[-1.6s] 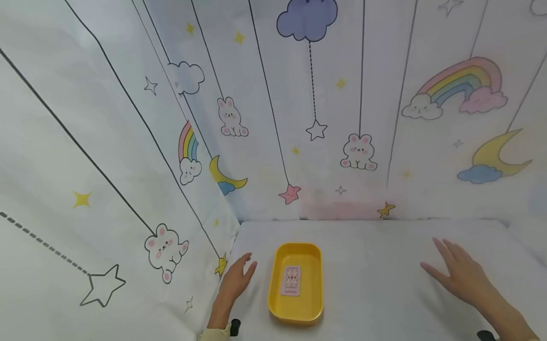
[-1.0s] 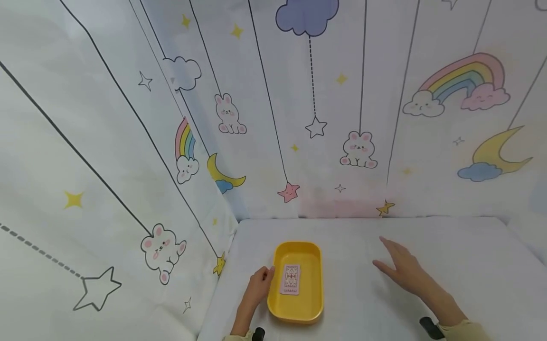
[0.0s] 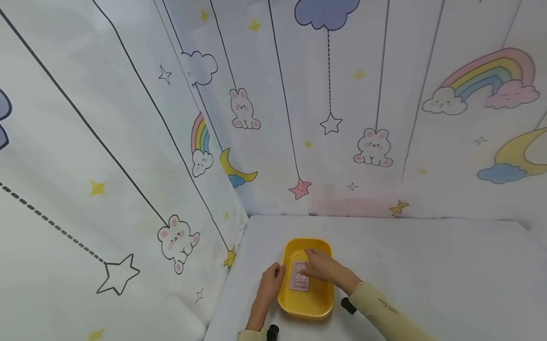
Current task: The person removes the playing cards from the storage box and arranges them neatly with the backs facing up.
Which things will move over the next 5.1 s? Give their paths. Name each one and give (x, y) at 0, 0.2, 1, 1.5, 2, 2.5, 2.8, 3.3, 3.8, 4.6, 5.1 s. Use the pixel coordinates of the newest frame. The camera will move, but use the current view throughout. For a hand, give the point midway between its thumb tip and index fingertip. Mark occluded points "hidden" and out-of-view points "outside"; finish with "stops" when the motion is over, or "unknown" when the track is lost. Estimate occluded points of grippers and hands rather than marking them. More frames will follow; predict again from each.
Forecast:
pink-backed playing card: (300, 276) (300, 276) (297, 276) (299, 274) (301, 269) (320, 264) (338, 264) (353, 278) (356, 282) stops
right hand: (305, 263) (303, 268) (302, 276) (302, 260) (306, 261) (326, 257) (343, 257) (358, 271) (359, 276) stops

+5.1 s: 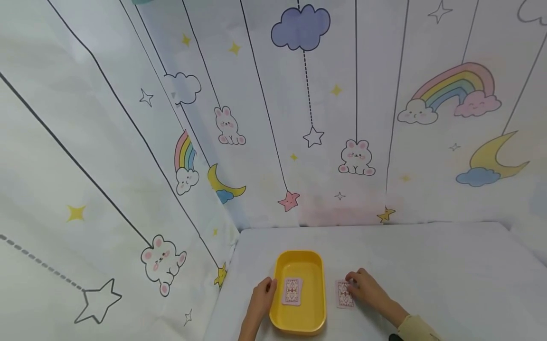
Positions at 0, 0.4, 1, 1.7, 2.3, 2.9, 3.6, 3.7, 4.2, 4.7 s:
pink-backed playing card: (292, 291) (292, 291) (292, 291) (292, 291) (290, 291) (291, 291) (292, 289) (292, 289) (293, 284) (304, 281)
right hand: (350, 286) (346, 278) (325, 270) (297, 271) (292, 288) (295, 290) (297, 280) (296, 280) (300, 275) (310, 272)

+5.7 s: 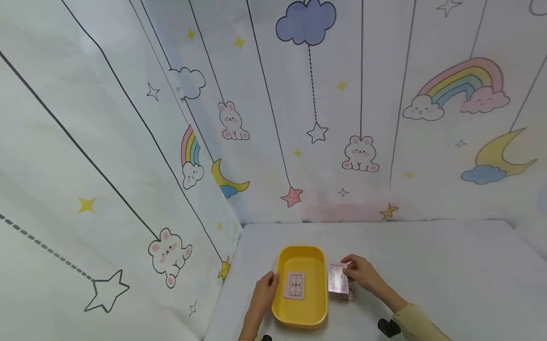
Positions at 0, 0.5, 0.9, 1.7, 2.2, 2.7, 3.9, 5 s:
pink-backed playing card: (338, 278) (349, 283) (360, 288) (369, 290) stops
right hand: (345, 269) (357, 275) (367, 278) (373, 282) (373, 283) (373, 284) (345, 266) (310, 271)

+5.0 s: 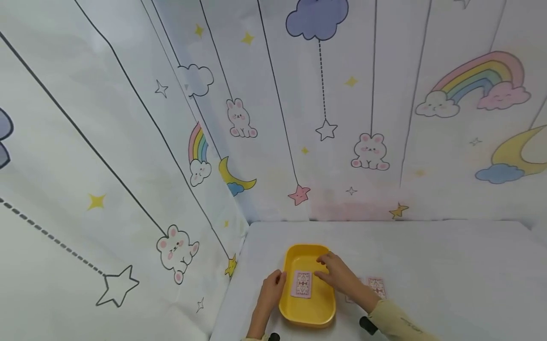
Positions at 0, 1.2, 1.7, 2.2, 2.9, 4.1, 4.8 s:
pink-backed playing card: (302, 284) (300, 283) (300, 283) (301, 283) (307, 279) (345, 276) (375, 282)
right hand: (318, 271) (307, 287) (305, 281) (307, 272) (315, 270) (354, 268) (384, 274)

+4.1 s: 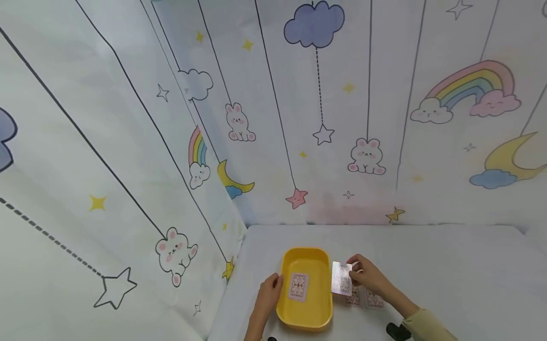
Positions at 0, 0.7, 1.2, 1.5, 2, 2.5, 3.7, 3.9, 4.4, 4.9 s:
pink-backed playing card: (342, 278) (371, 285) (394, 292) stops
right hand: (351, 271) (380, 277) (401, 282) (405, 285) (403, 287) (402, 287) (395, 280) (388, 278) (363, 272) (338, 268)

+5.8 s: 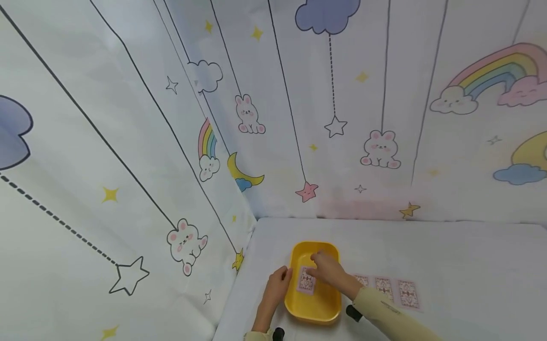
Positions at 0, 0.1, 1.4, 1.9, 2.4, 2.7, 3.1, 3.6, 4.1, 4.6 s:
pink-backed playing card: (307, 279) (307, 279) (305, 279) (307, 278) (309, 277) (314, 277) (325, 276) (345, 274) (370, 279) (392, 282)
right hand: (311, 268) (311, 270) (311, 268) (313, 270) (316, 271) (321, 270) (332, 268) (353, 268) (376, 271) (401, 276)

